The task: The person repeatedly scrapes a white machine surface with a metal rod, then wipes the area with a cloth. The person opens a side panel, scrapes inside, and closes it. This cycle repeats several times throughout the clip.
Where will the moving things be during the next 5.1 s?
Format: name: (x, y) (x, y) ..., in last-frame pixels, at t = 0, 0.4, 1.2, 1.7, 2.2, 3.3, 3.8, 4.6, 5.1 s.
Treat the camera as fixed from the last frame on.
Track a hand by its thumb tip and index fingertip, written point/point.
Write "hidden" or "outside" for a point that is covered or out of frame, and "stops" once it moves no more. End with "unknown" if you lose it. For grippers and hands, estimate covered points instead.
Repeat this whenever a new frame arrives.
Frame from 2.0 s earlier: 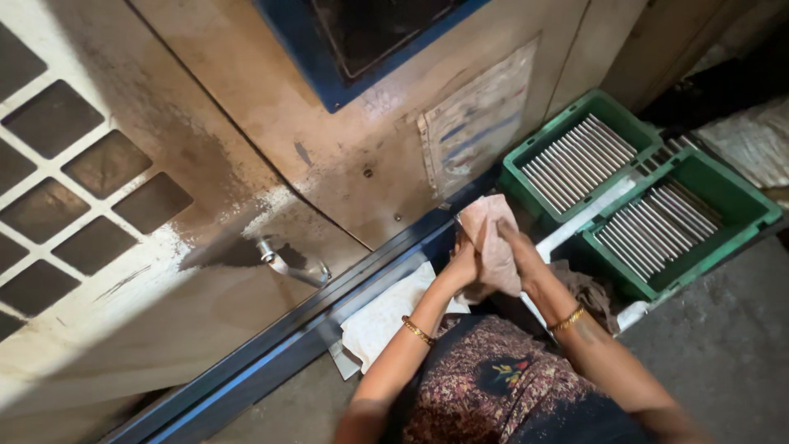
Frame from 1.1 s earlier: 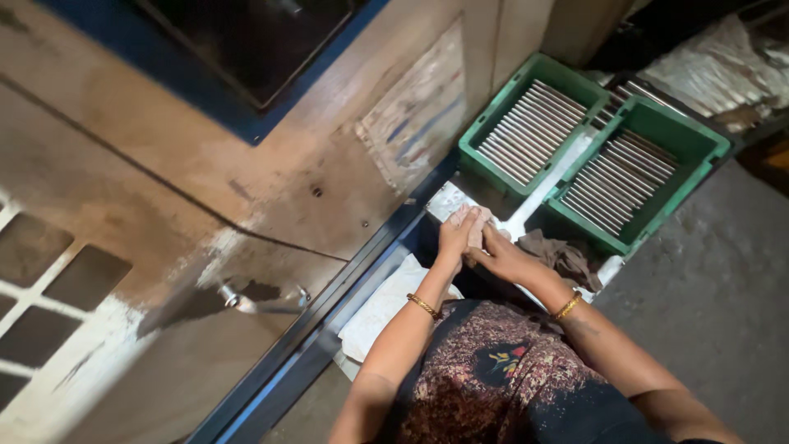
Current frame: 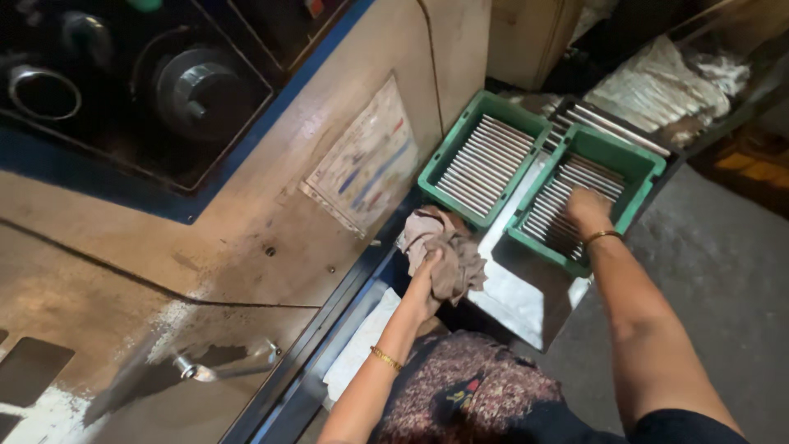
dark brown rag: (456, 268) (419, 270) (431, 237) (396, 264) (416, 261) (440, 309) (490, 274) (464, 285) (464, 285)
steel rod: hidden hidden (419, 238) (417, 275) (387, 252) (513, 214) (499, 224) (346, 300) (289, 343)
left hand: (438, 252)/(450, 249) (387, 259)/(417, 251) (406, 241)/(419, 231) (362, 250)/(375, 255) (395, 260)/(399, 256) (455, 298)/(439, 290) (492, 265)/(490, 244) (354, 334)/(358, 326) (294, 370)/(283, 364)
right hand: (566, 194)/(573, 190) (579, 195)/(593, 193) (458, 257)/(456, 253) (427, 287)/(429, 291) (419, 269)/(414, 277) (539, 189)/(525, 195) (509, 219)/(517, 192) (347, 287)/(333, 265) (286, 347)/(261, 316)

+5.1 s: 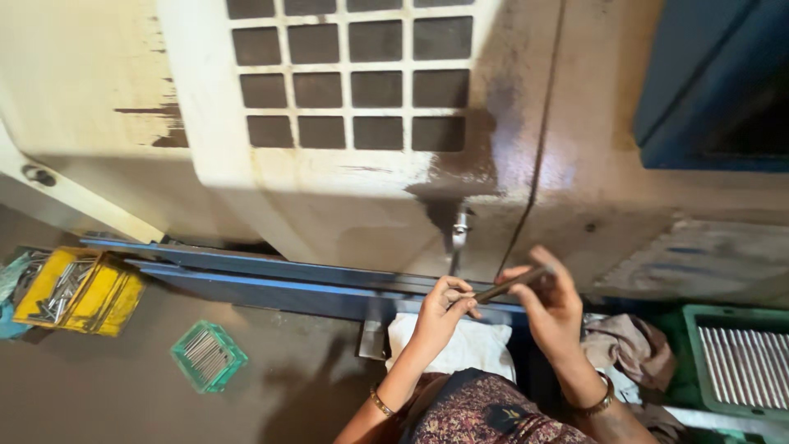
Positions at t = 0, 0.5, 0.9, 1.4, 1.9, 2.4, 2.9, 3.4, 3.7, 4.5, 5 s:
steel rod: (505, 286) (428, 280) (415, 259) (410, 247) (465, 209) (551, 127) (555, 133) (543, 147) (484, 152) (441, 174) (437, 168)
left hand: (471, 300)/(469, 289) (420, 288)/(424, 273) (398, 298)/(402, 283) (385, 289)/(386, 274) (401, 251)/(405, 245) (429, 136)/(416, 83) (435, 142)/(416, 82) (434, 139)/(416, 81) (428, 142)/(413, 86) (398, 145)/(406, 127) (394, 143)/(401, 126)
right hand: (515, 289)/(532, 255) (430, 290)/(424, 259) (418, 256)/(429, 214) (420, 241)/(419, 206) (443, 206)/(449, 173) (541, 118)/(552, 84) (545, 114)/(547, 97) (517, 143)/(533, 115) (456, 157)/(462, 126) (413, 181)/(407, 151) (408, 178)/(400, 148)

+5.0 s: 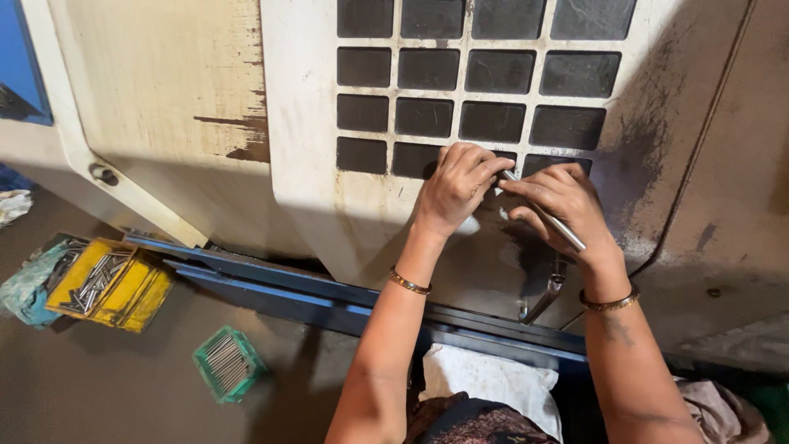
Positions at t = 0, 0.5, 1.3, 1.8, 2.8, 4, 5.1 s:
steel rod: (544, 210) (545, 210) (547, 207) (547, 207) (537, 186) (538, 204) (667, 202)
left hand: (492, 177)/(507, 161) (486, 177)/(508, 159) (487, 176)/(503, 157) (491, 176)/(504, 155) (486, 175)/(498, 157) (499, 178)/(501, 151) (503, 156)/(509, 124)
right hand: (507, 217)/(503, 184) (508, 218)/(505, 184) (510, 215)/(511, 182) (509, 218)/(509, 184) (591, 212)/(543, 189) (509, 220)/(510, 177) (624, 193)/(657, 158)

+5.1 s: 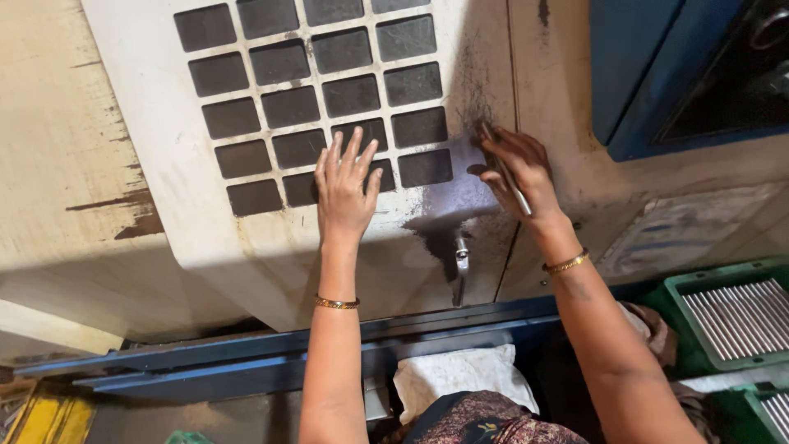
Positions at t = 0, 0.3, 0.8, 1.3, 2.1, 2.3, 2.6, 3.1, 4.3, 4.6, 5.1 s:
steel rod: (507, 170) (503, 172) (503, 175) (507, 175) (524, 174) (527, 170) (528, 171) (524, 175) (516, 195) (516, 194) (507, 194)
left hand: (379, 170)/(374, 141) (379, 172)/(373, 139) (390, 182)/(380, 146) (390, 183)/(380, 147) (390, 183)/(380, 147) (390, 183)/(380, 147) (389, 183)/(380, 147) (417, 198)/(417, 177) (485, 206)/(491, 183) (459, 186)/(473, 148) (457, 183)/(462, 167)
right hand: (476, 173)/(488, 139) (470, 179)/(485, 145) (473, 181)/(495, 141) (477, 178)/(492, 142) (510, 178)/(502, 147) (511, 174)/(508, 143) (514, 179)/(509, 142) (493, 172)/(513, 141) (485, 180)/(487, 154) (483, 192)/(482, 163) (483, 203)/(492, 164)

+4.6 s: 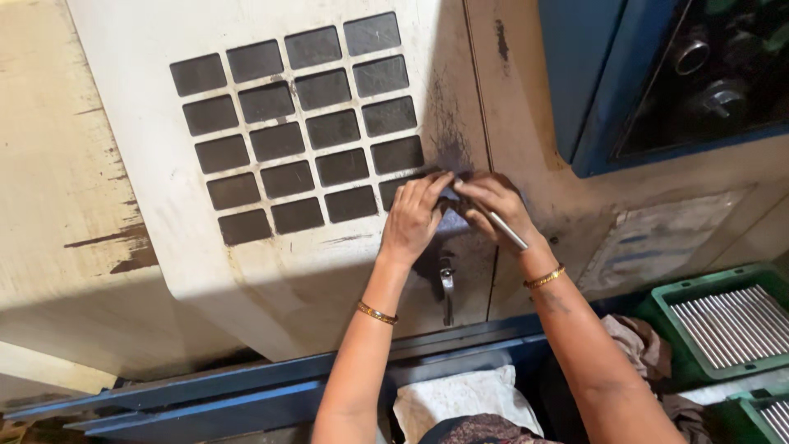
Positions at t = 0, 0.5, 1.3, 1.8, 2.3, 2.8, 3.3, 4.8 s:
steel rod: (492, 215) (485, 215) (479, 187) (471, 188) (493, 192) (489, 214) (481, 212) (507, 197)
left hand: (438, 209)/(447, 173) (437, 207)/(440, 192) (426, 203)/(429, 184) (433, 200)/(415, 176) (451, 209)/(442, 195) (443, 210)/(444, 188) (438, 201)/(435, 186) (430, 230)/(418, 197)
right hand: (461, 214)/(458, 187) (463, 224)/(469, 187) (516, 186)/(517, 177) (505, 186)/(512, 178) (508, 196)/(514, 175) (463, 226)/(458, 198) (455, 220)/(451, 197) (479, 198)/(488, 174)

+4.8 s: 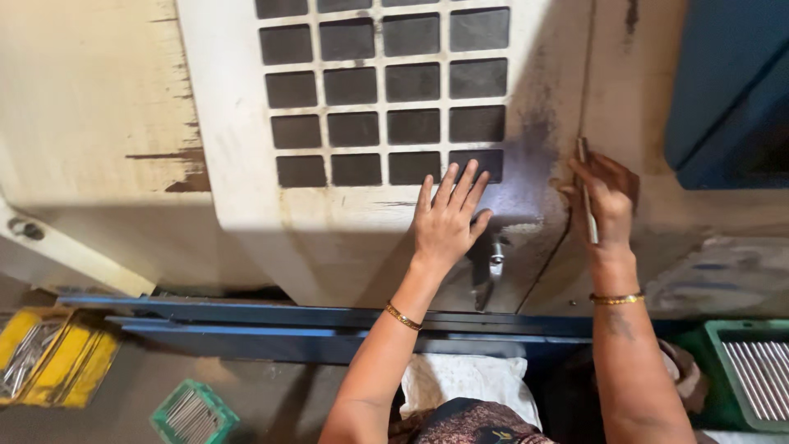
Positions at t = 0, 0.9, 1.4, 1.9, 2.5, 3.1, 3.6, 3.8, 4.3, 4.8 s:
steel rod: (588, 191) (572, 166) (480, 174) (479, 175) (480, 176) (481, 175) (480, 174) (481, 173) (531, 177) (606, 185)
left hand: (489, 209)/(485, 172) (425, 149)/(400, 105) (423, 152)/(400, 107) (423, 154)/(399, 108) (423, 154)/(400, 110) (423, 153)/(400, 108) (422, 152)/(399, 107) (422, 151)/(399, 106) (446, 194)/(427, 158) (503, 258)/(528, 220)
right hand: (554, 186)/(573, 162) (540, 153)/(552, 135) (461, 182)/(459, 148) (458, 184)/(457, 150) (460, 185)/(458, 151) (461, 185)/(460, 150) (460, 185)/(458, 147) (459, 184)/(459, 145) (510, 178)/(496, 147) (594, 177)/(585, 149)

